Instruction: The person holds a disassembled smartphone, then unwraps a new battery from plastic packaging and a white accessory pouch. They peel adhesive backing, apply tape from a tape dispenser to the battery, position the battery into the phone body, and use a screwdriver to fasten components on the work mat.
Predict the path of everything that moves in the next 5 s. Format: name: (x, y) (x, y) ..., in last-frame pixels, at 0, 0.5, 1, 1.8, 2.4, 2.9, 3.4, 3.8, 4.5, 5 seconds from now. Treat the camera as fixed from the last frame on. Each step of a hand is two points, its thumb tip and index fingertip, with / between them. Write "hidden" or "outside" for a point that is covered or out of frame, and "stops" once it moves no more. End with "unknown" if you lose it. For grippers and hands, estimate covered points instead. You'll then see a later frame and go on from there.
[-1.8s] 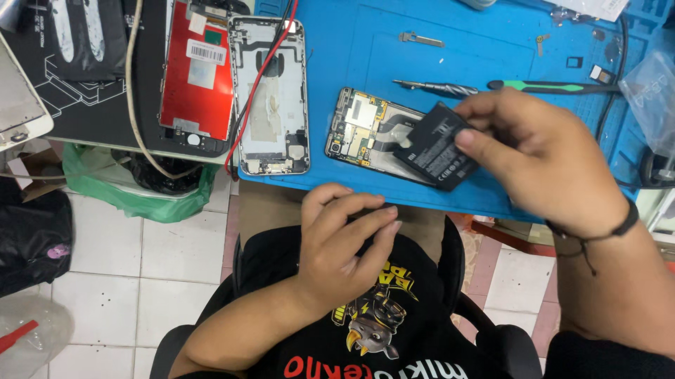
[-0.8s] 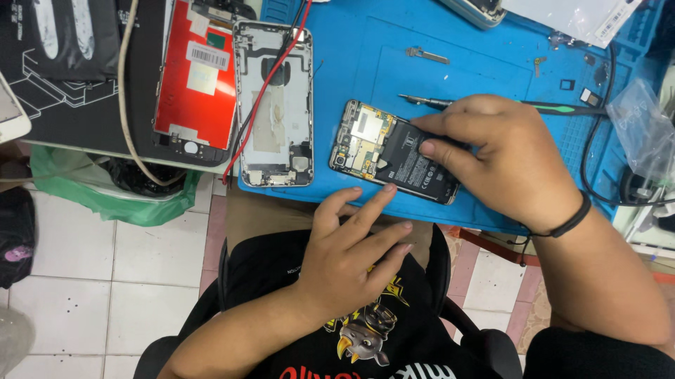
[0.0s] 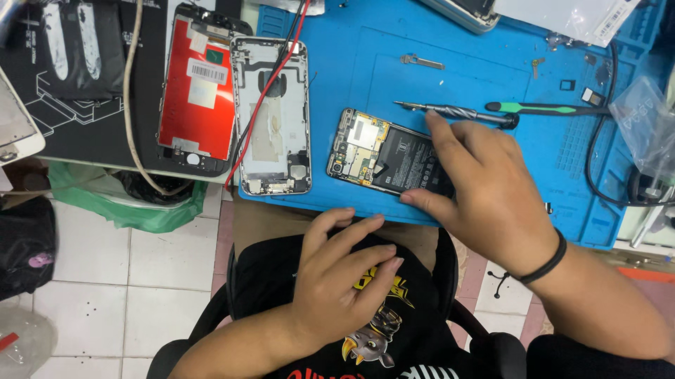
black phone battery: (409, 163) (418, 185) (448, 244) (452, 268) hidden hidden hidden (462, 293) (450, 295) hidden
opened black smartphone: (392, 156) (411, 170) (471, 227) (486, 248) (503, 264) (523, 299) (521, 306) (504, 279) (495, 282) (499, 289)
left hand: (393, 262)/(388, 248) (385, 263)/(373, 217) (433, 265)/(441, 238) (444, 290)/(451, 256) (448, 302)/(455, 268) (441, 309)/(456, 278) (437, 312)/(455, 282) (442, 306)/(451, 276) (438, 309)/(447, 280) (435, 305)/(442, 276)
right hand: (407, 203)/(427, 117) (429, 189)/(429, 174) (460, 255)/(496, 217) (466, 251)/(515, 231) (471, 271)/(521, 260) (484, 289)/(535, 277) (484, 293)/(532, 283) (484, 289)/(547, 251) (468, 303)/(491, 264) (460, 307)/(477, 277)

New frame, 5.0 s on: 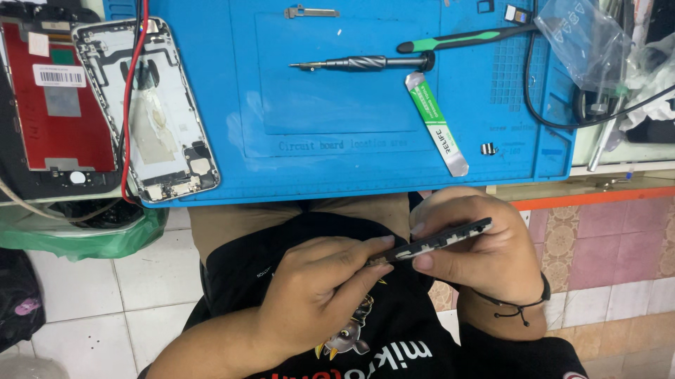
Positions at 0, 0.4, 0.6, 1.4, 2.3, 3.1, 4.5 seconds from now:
opened black smartphone: (430, 242) (437, 254) (441, 259) (427, 243) (395, 229) (402, 247) (376, 236)
left hand: (386, 271)/(388, 240) (382, 276)/(388, 243) (380, 276)/(389, 244) (386, 278)/(388, 245) (374, 249)/(367, 232) (376, 265)/(364, 233) (355, 254)/(366, 226)
right hand: (415, 267)/(426, 233) (414, 276)/(427, 238) (416, 280)/(427, 242) (410, 265)/(422, 231) (395, 250)/(396, 216) (396, 266)/(412, 242) (386, 251)/(383, 203)

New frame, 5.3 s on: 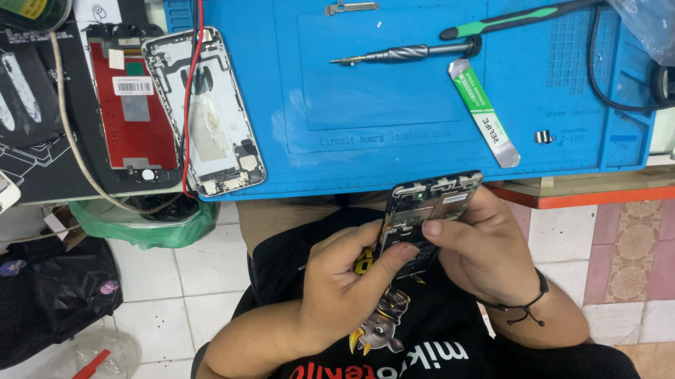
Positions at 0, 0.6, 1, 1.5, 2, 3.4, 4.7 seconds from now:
opened black smartphone: (424, 219) (418, 225) (428, 224) (405, 179) (394, 178) (402, 186) (433, 114)
left hand: (411, 253)/(405, 226) (401, 251)/(409, 221) (412, 275)/(421, 220) (422, 277)/(393, 170) (439, 267)/(391, 181) (435, 265)/(399, 187) (382, 217)/(352, 163)
right hand: (432, 228)/(428, 198) (425, 226)/(422, 191) (435, 222)/(432, 196) (432, 219)/(454, 169) (437, 206)/(458, 179) (441, 217)/(457, 189) (471, 155)/(472, 125)

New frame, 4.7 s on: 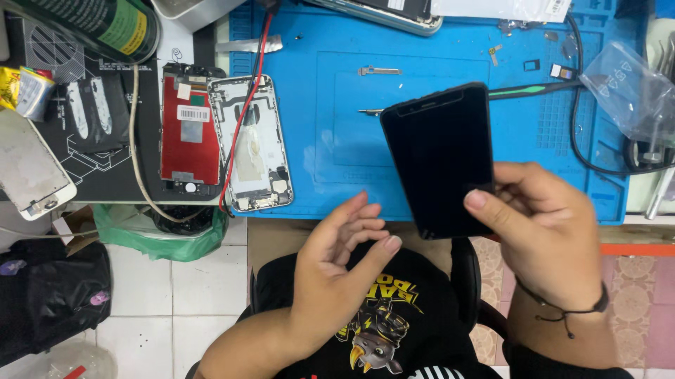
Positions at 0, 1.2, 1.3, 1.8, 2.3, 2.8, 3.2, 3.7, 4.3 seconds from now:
opened black smartphone: (441, 161) (447, 120) (448, 117) (442, 130) (438, 137) (395, 170) stops
left hand: (390, 247)/(367, 196) (381, 256)/(370, 243) (381, 256)/(370, 243) (381, 257)/(371, 244) (380, 256)/(369, 244) (367, 243)/(343, 232) (381, 239)/(360, 218) (378, 245)/(361, 232) (379, 252)/(364, 240)
right hand: (472, 199)/(474, 173) (493, 149)/(484, 126) (494, 149)/(487, 122) (496, 163)/(491, 135) (488, 168)/(484, 138) (420, 198)/(404, 176) (412, 206)/(399, 180) (415, 179)/(405, 159) (403, 79)/(406, 72)

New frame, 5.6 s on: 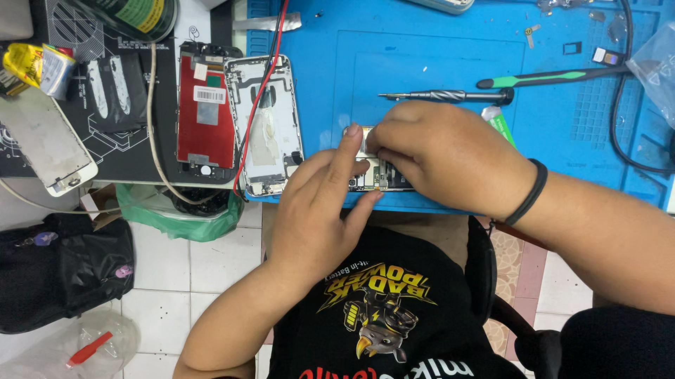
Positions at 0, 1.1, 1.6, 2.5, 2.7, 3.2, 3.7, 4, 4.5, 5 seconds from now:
silver precision screwdriver: (447, 96) (447, 96) (434, 96) (462, 130) (461, 125) (469, 180) (465, 191) (467, 195) (472, 199) (481, 203)
left hand: (377, 194)/(358, 127) (392, 231)/(386, 190) (392, 224)/(381, 193) (412, 122)/(406, 115) (394, 110)/(386, 101) (391, 185)/(363, 135) (390, 196)/(372, 126) (396, 198)/(381, 119) (400, 201)/(407, 121) (405, 204)/(408, 111)
right hand: (385, 159)/(375, 147) (388, 152)/(385, 134) (464, 112)/(461, 90) (487, 142)/(488, 118) (488, 142)/(491, 123) (500, 187)/(493, 170) (497, 199)/(486, 182) (491, 202)/(484, 185) (490, 216)/(492, 186) (498, 224)/(501, 189)

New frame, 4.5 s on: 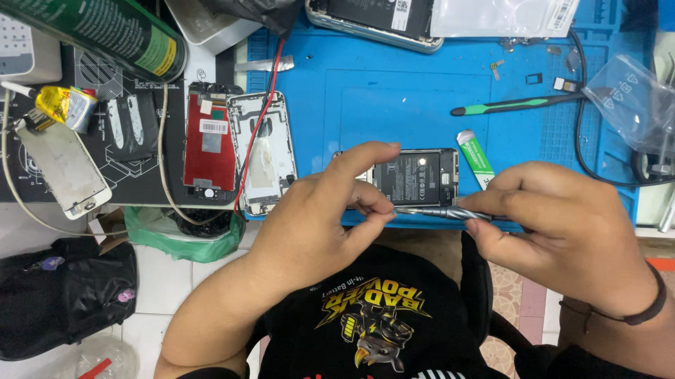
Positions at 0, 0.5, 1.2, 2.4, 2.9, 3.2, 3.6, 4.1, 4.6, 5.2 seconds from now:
silver precision screwdriver: (454, 214) (462, 217) (461, 220) (463, 201) (423, 183) (403, 188) (400, 187) hidden hidden hidden
left hand: (386, 217)/(387, 146) (391, 220)/(387, 138) (389, 227)/(399, 150) (382, 208)/(371, 133) (377, 178)/(370, 147) (377, 176)/(370, 148) (378, 175)/(367, 153) (378, 170)/(369, 148) (378, 173)/(369, 149) (370, 165)/(368, 146)
right hand: (471, 229)/(470, 202) (478, 237)/(479, 204) (473, 237)/(475, 212) (483, 215)/(490, 195) (465, 199)/(446, 185) (438, 199)/(424, 184) (437, 201)/(421, 183) (424, 203)/(409, 179) (411, 200)/(420, 180) (390, 198)/(408, 179)

